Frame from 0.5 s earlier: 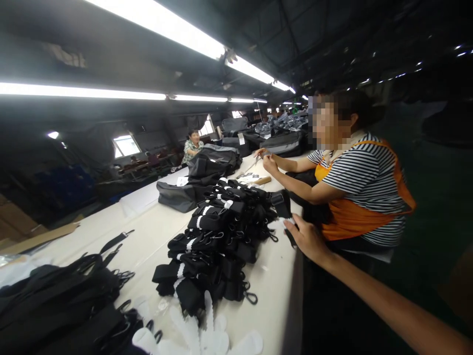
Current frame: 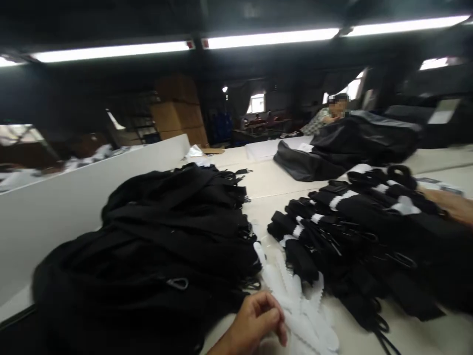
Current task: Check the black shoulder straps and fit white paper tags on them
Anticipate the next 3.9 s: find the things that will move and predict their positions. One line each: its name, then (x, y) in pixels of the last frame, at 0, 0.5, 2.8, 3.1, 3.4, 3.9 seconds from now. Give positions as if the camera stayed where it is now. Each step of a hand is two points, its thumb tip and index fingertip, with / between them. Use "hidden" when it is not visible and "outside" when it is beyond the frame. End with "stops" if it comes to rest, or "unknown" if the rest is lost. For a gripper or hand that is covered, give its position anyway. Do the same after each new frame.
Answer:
left hand: (280, 310)/(281, 318) (279, 341)/(281, 331) unknown

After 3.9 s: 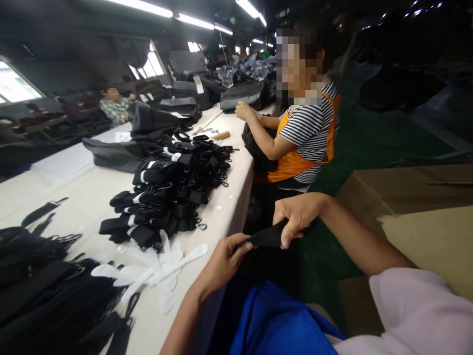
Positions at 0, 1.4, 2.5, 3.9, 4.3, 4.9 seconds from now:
black shoulder strap with metal slider: (267, 237) (214, 231) (237, 237) hidden (210, 277) (105, 274)
left hand: (252, 241)/(261, 246) (185, 199)/(196, 180) (200, 229)/(200, 232) unknown
right hand: (284, 245)/(290, 242) (236, 235)/(231, 241) (256, 253)/(251, 264) unknown

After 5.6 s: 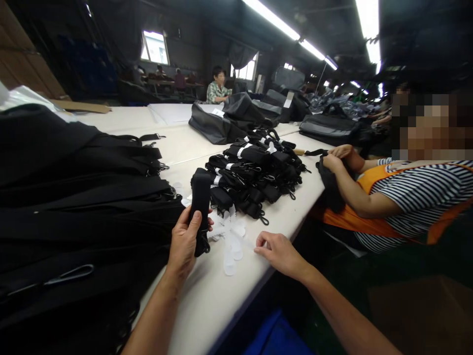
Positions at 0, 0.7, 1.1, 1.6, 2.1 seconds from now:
black shoulder strap with metal slider: (200, 207) (234, 231) (247, 237) stops
white paper tag: (253, 247) (269, 205) (272, 221) (261, 243) (248, 259)
left hand: (201, 210)/(204, 206) (238, 225)/(238, 220) (251, 233)/(243, 222) unknown
right hand: (256, 248)/(258, 249) (274, 219)/(274, 221) (271, 216)/(271, 221) (262, 241)/(262, 252) (267, 258)/(257, 256)

